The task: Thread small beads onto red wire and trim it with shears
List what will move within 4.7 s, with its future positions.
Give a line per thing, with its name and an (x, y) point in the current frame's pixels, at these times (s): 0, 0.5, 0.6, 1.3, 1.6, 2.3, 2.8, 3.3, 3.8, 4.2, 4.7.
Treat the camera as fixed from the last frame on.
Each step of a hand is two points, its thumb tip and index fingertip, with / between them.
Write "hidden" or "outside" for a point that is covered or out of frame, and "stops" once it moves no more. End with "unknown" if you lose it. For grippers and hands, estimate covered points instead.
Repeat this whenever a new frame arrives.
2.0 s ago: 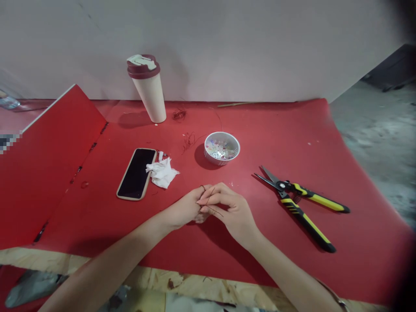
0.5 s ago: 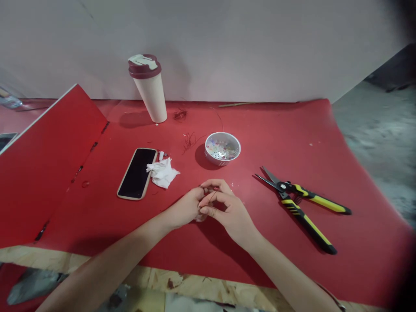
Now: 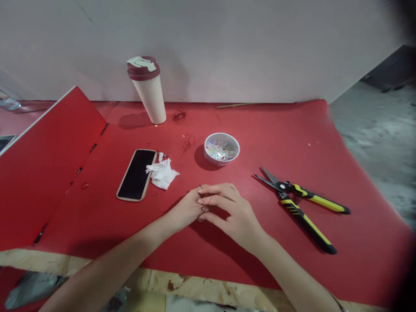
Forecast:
red wire ring with loose ends: (203, 207) (207, 207) (207, 206) (209, 201) (207, 190) (214, 184) (211, 183) (214, 182) (214, 184) stops
left hand: (209, 211)/(211, 203) (208, 211)/(214, 201) (209, 210)/(214, 201) (221, 209)/(211, 205) (216, 194)/(213, 197) (213, 186)/(206, 184) (209, 182)/(205, 188) (215, 186)/(208, 190) (212, 186)/(209, 192) (212, 188)/(209, 196) (212, 185)/(209, 195)
right hand: (201, 212)/(199, 205) (208, 212)/(205, 208) (210, 212)/(204, 207) (213, 213)/(209, 210) (215, 200)/(204, 193) (214, 188)/(207, 195) (215, 185)/(214, 192) (218, 184)/(218, 190) (217, 186)/(218, 193) (218, 188)/(220, 197) (219, 188)/(220, 196)

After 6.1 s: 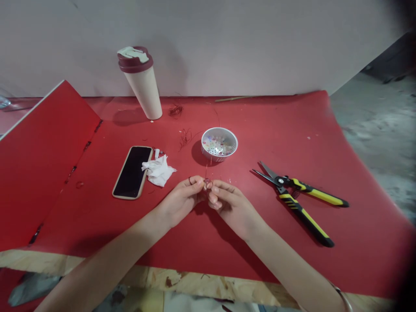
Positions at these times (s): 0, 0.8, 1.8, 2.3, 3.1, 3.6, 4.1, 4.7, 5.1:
red wire ring with loose ends: (207, 183) (210, 184) (214, 189) (214, 193) (210, 187) stops
left hand: (206, 182)/(203, 190) (208, 185)/(205, 192) (209, 190)/(206, 198) (211, 193)/(207, 200) (209, 187)/(205, 195) (210, 188)/(206, 195) (212, 188)/(206, 196) (214, 186)/(209, 196) (214, 187)/(210, 196)
right hand: (211, 187)/(209, 189) (213, 186)/(216, 194) (219, 190)/(215, 200) (217, 194)/(221, 203) (216, 188)/(220, 197) (215, 188)/(219, 197) (215, 188)/(222, 197) (215, 189)/(222, 199) (214, 187)/(218, 196)

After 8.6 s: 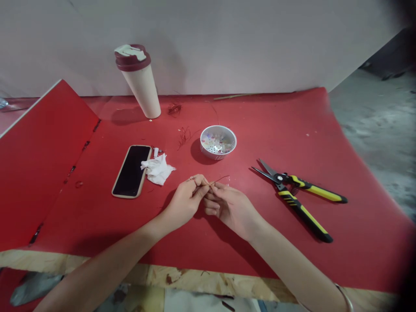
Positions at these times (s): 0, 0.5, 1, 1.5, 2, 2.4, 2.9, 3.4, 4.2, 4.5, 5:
left hand: (208, 185)/(207, 195) (208, 186)/(206, 196) (211, 185)/(206, 193) (211, 184)/(205, 193) (209, 183)/(205, 190) (210, 186)/(206, 194) (209, 185)/(205, 193) (205, 180)/(201, 189) (203, 176)/(196, 188) (208, 181)/(199, 194) (208, 182)/(202, 194)
right hand: (209, 187)/(212, 192) (209, 186)/(212, 191) (208, 184)/(212, 191) (207, 183)/(212, 193) (212, 185)/(217, 194) (211, 191)/(217, 196) (211, 192)/(216, 196) (212, 186)/(210, 192) (206, 196)/(206, 185) (205, 196)/(212, 192) (206, 196)/(212, 191)

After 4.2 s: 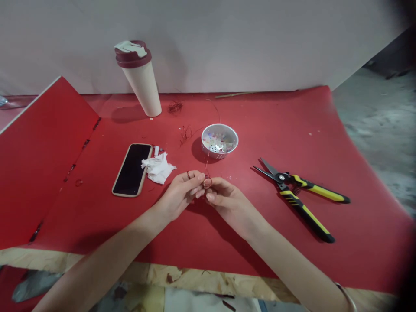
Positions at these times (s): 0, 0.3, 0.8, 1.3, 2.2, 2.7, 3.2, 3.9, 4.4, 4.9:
red wire ring with loose ends: (207, 180) (212, 184) (212, 183) (212, 184) (211, 186) (209, 185) (209, 185) (212, 188) (211, 187) (209, 183)
left hand: (204, 175)/(198, 187) (210, 180)/(200, 193) (209, 181)/(203, 194) (209, 180)/(205, 193) (209, 182)/(206, 194) (206, 181)/(202, 192) (208, 182)/(204, 194) (210, 185)/(207, 196) (212, 184)/(209, 197) (205, 175)/(202, 191)
right hand: (208, 196)/(207, 184) (207, 195)/(213, 191) (207, 195)/(214, 191) (207, 194)/(212, 193) (209, 198)/(212, 197) (211, 190)/(210, 195) (212, 187)/(212, 195) (215, 191)/(222, 199) (214, 190)/(217, 197) (213, 184)/(207, 189)

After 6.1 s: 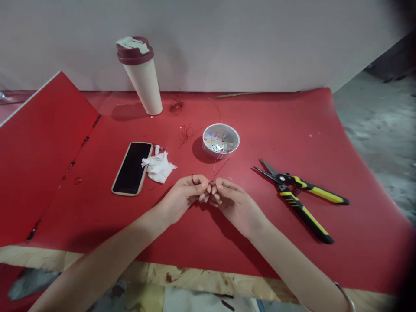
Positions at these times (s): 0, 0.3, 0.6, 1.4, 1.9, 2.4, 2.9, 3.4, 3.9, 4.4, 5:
left hand: (211, 183)/(206, 192) (210, 185)/(206, 192) (210, 185)/(206, 193) (208, 185)/(203, 192) (209, 188)/(206, 192) (208, 191)/(206, 192) (210, 188)/(206, 191) (208, 186)/(203, 194) stops

